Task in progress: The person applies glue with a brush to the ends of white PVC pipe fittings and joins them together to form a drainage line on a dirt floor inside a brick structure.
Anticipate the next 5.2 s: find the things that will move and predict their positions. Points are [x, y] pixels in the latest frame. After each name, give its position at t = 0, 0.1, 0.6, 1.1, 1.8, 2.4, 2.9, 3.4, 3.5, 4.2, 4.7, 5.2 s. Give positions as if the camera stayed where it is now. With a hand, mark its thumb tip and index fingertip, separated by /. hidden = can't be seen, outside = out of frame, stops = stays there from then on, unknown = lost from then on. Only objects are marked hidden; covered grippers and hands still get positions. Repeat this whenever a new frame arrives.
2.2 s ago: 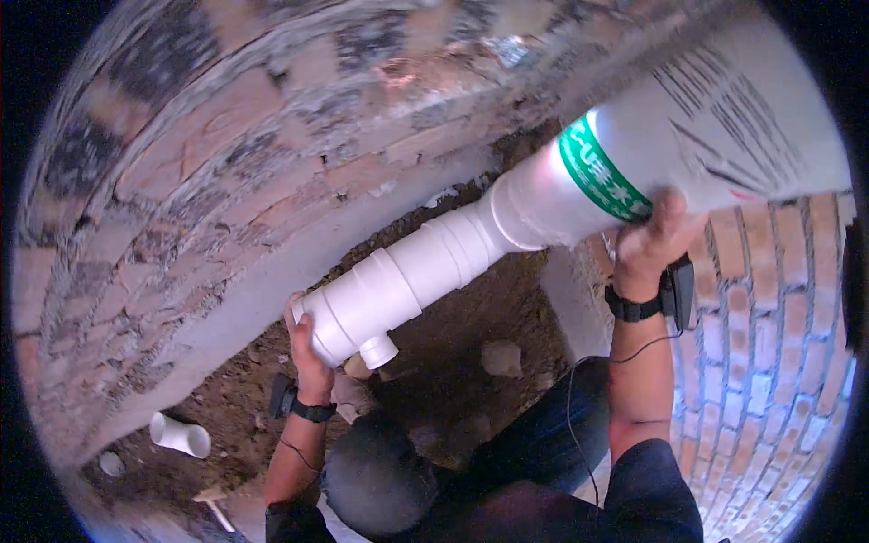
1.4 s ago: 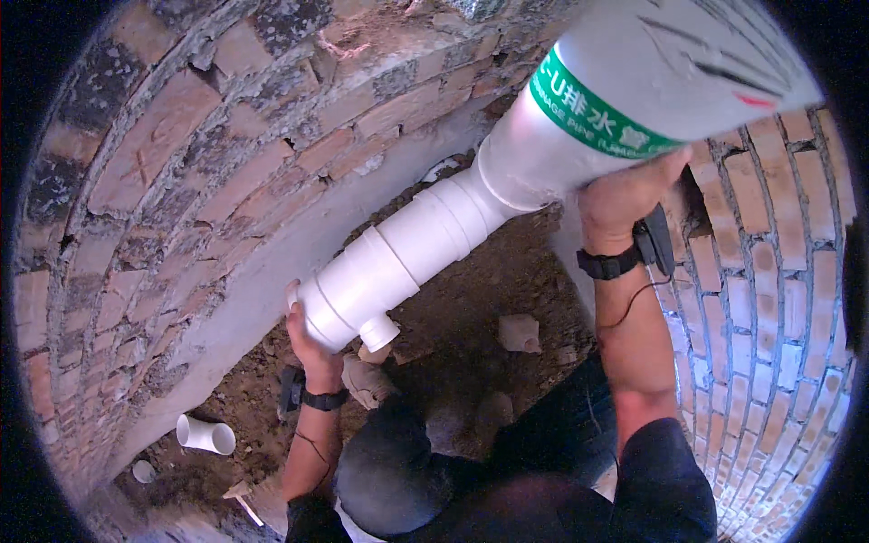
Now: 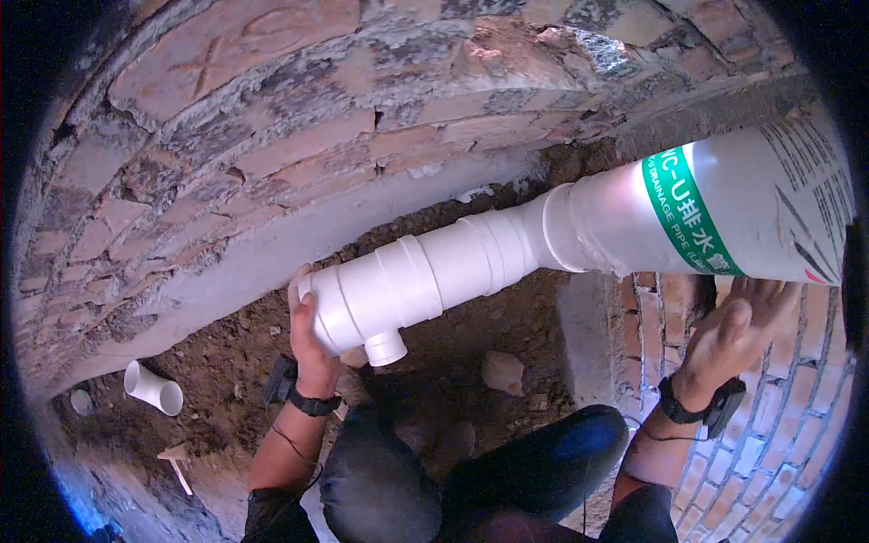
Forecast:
white PVC drain pipe assembly with green labels and tee fitting: [631, 220] [631, 213] [628, 215] [631, 223] [642, 219] [640, 219] [620, 194] [611, 183] [642, 220] [549, 187] [611, 216] hidden
left hand: [306, 293]/[312, 264] [306, 293]/[310, 264] [305, 293]/[311, 263] [305, 286]/[318, 259] [315, 282]/[322, 256] [309, 286]/[319, 259] [281, 284]/[303, 257] [295, 274]/[313, 253] [297, 273]/[315, 252] [294, 274]/[323, 258] [299, 286]/[310, 262] [388, 429]/[339, 355]
right hand: [740, 283]/[791, 254] [739, 245]/[778, 228] [728, 236]/[730, 212] [725, 228]/[739, 207] [714, 236]/[726, 218] [709, 243]/[716, 229] [680, 294]/[736, 266] [709, 256]/[777, 236] [714, 236]/[776, 232] [432, 296]/[448, 265] [633, 320]/[642, 296] unknown

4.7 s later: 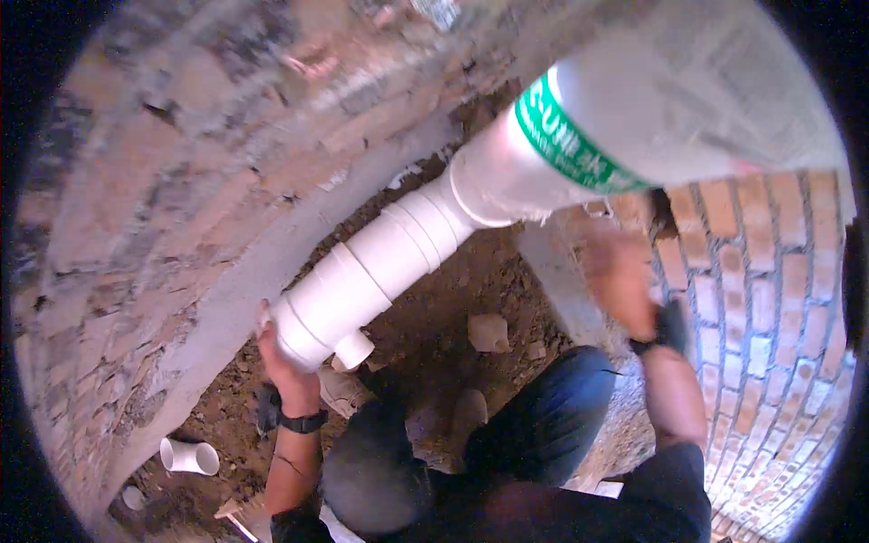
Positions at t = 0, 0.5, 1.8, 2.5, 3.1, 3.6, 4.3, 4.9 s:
left hand: [268, 321]/[273, 295] [352, 423]/[295, 374] outside outside outside outside outside outside

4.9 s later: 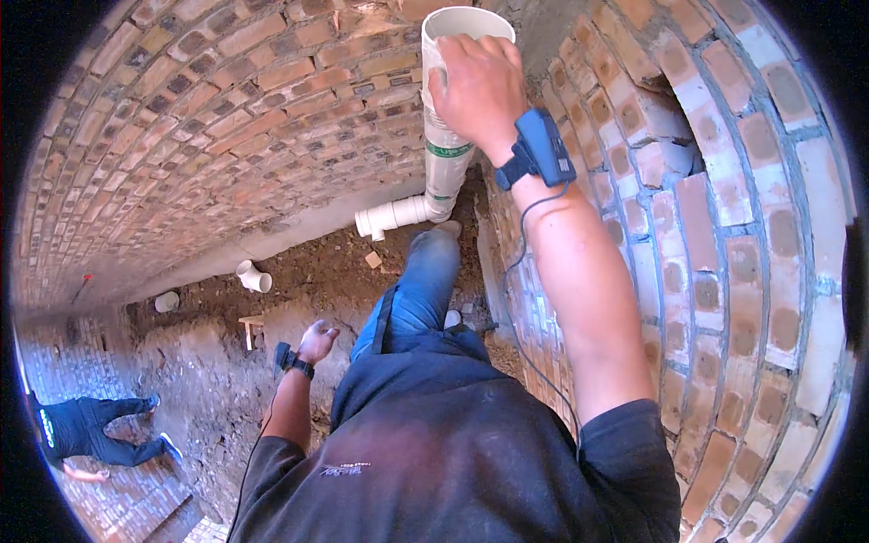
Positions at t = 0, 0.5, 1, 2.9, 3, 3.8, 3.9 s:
white PVC drain pipe assembly with green labels and tee fitting: [447, 160] [451, 150] [445, 125] [366, 195] [365, 194] [351, 207] [352, 207]
left hand: [336, 325]/[326, 318] [359, 292]/[355, 287] [373, 274]/[368, 271] [325, 347]/[320, 341] [319, 351]/[314, 345] [296, 354]/[292, 350] [295, 355]/[291, 351]
right hand: [439, 65]/[443, 50] [440, 68]/[445, 49] [440, 74]/[443, 53] [442, 61]/[458, 39] [445, 61]/[462, 40] [431, 56]/[444, 25] [433, 53]/[445, 21]

